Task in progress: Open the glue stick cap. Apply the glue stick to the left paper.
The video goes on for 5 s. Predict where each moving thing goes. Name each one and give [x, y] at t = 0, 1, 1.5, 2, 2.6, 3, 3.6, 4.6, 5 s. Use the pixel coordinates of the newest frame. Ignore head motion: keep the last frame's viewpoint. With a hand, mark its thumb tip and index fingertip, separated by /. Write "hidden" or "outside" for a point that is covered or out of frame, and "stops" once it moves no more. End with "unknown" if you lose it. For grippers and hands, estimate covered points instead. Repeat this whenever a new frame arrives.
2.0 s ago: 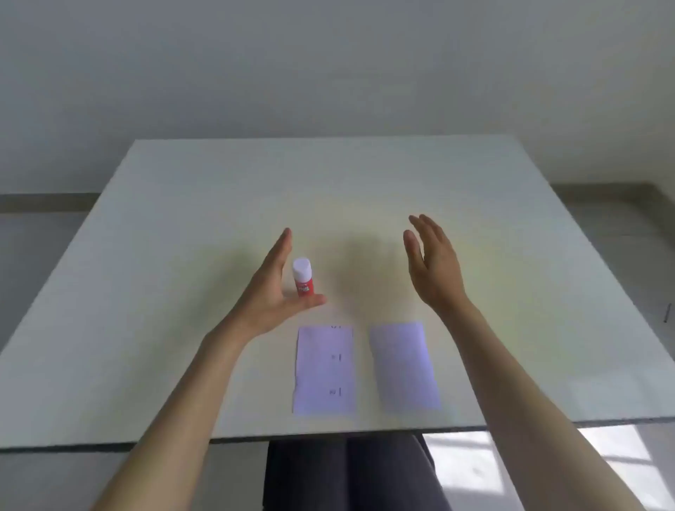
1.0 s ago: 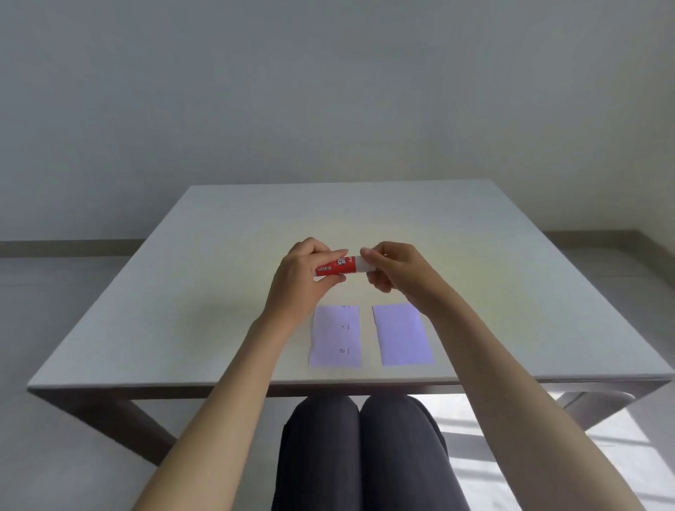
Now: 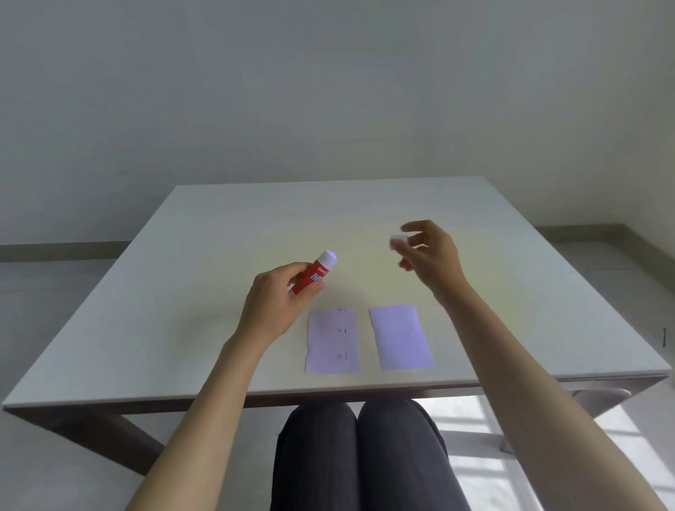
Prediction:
red and white glue stick: [313, 274] [343, 255] [351, 254] [349, 260] [383, 271] [344, 305] [339, 346] [381, 323] [357, 320]
white glue stick cap: [399, 241] [422, 278] stops
left hand: [319, 281]/[316, 272] [351, 246]/[340, 250] [360, 243]/[358, 249] [354, 254]/[356, 248] [313, 314]/[314, 281] [315, 352]/[316, 307] [322, 364]/[315, 306] stops
right hand: [394, 241]/[399, 235] [370, 260]/[358, 267] [367, 270]/[358, 274] [371, 268]/[358, 288] [387, 263]/[387, 264] [335, 303]/[336, 301] [328, 349]/[325, 345] [368, 325]/[367, 321] [345, 318]/[345, 313]

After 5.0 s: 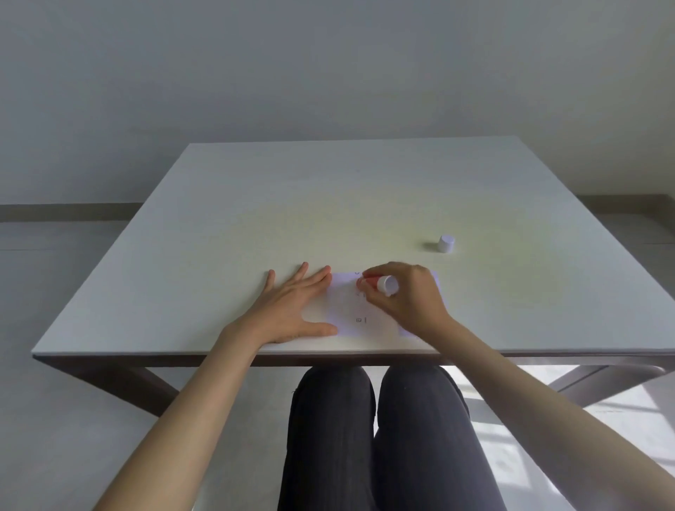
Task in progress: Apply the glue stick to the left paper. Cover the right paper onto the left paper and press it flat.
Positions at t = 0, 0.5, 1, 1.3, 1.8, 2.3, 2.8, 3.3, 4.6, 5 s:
red and white glue stick: [377, 284] [350, 320] [388, 305] [403, 260] [327, 226] [305, 224] stops
lavender paper with small markings: [349, 305] [349, 305] [349, 305] [349, 305] [349, 305] [349, 305] [345, 313] [410, 248] [433, 296] [430, 299]
left hand: [336, 329]/[331, 271] [337, 327]/[332, 270] [337, 328]/[332, 270] [336, 311]/[326, 255] [331, 222]/[327, 216] [309, 220]/[302, 214] [307, 214]/[265, 189] [365, 267]/[368, 268] [398, 292]/[383, 284] [397, 298]/[382, 292]
right hand: [364, 282]/[364, 278] [337, 324]/[333, 317] [377, 304]/[375, 303] [409, 259]/[395, 257] [363, 294]/[355, 289] [338, 344]/[336, 320] [359, 348]/[357, 356] [433, 275]/[434, 276] [450, 312]/[454, 317] [454, 319]/[454, 326]

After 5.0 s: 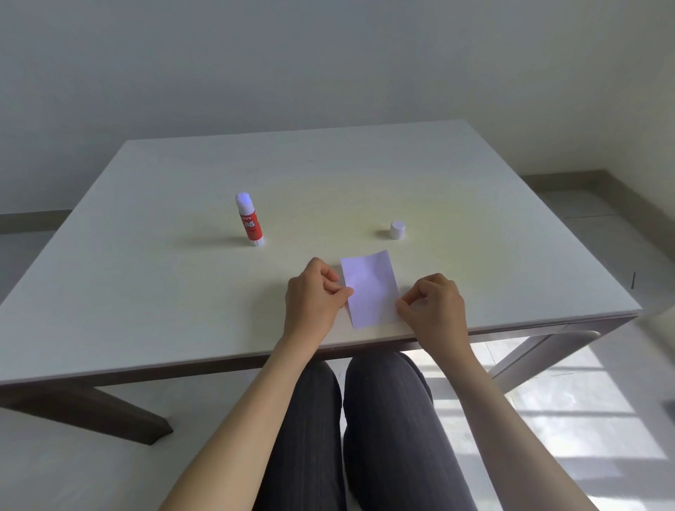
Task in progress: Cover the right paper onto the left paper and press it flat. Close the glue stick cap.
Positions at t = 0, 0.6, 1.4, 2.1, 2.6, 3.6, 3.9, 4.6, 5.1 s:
red and white glue stick: [250, 220] [250, 220] [250, 220] [250, 220] [250, 220] [272, 219] [304, 231] [310, 236] [310, 241]
lavender paper with small markings: [371, 289] [349, 293] [316, 289] stops
left hand: [350, 290]/[333, 284] [337, 287]/[336, 259] [314, 310]/[308, 262] [315, 315]/[308, 263] [313, 314]/[307, 262] [281, 211]/[289, 227] [310, 222]/[317, 210] [319, 227]/[322, 225] [322, 231]/[320, 231]
right hand: [407, 305]/[407, 312] [374, 305]/[361, 274] [303, 315]/[316, 265] [297, 336]/[321, 274] [296, 347]/[310, 285] [328, 291]/[333, 267] [330, 245]/[304, 267] [323, 262]/[330, 268] [323, 268]/[334, 271]

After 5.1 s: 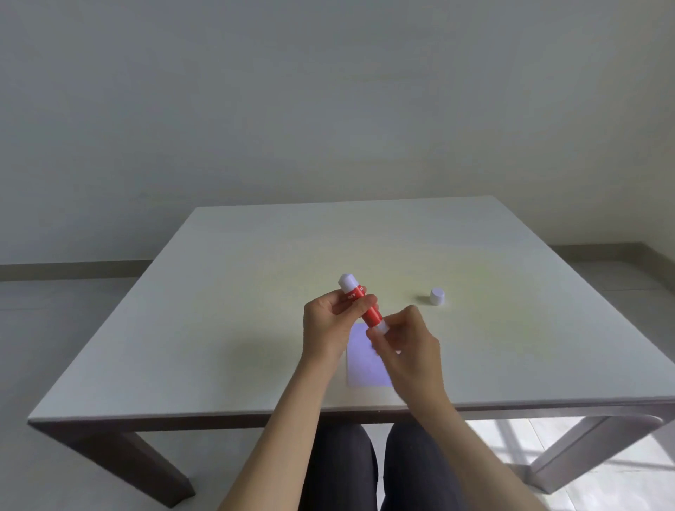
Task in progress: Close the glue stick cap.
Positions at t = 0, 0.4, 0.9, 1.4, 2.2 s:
red and white glue stick: [364, 305] [344, 299] [350, 303] [349, 315] [319, 289]
white glue stick cap: [437, 296] [414, 291] [379, 284] [367, 305] [316, 273]
left hand: [374, 295]/[372, 295] [360, 304]/[351, 298] [370, 308]/[357, 299] [368, 317]/[354, 308] [330, 287]/[320, 296]
right hand: [373, 329]/[382, 333] [426, 297]/[432, 273] [382, 289]/[374, 281] [357, 304]/[367, 295] [412, 305]/[407, 298]

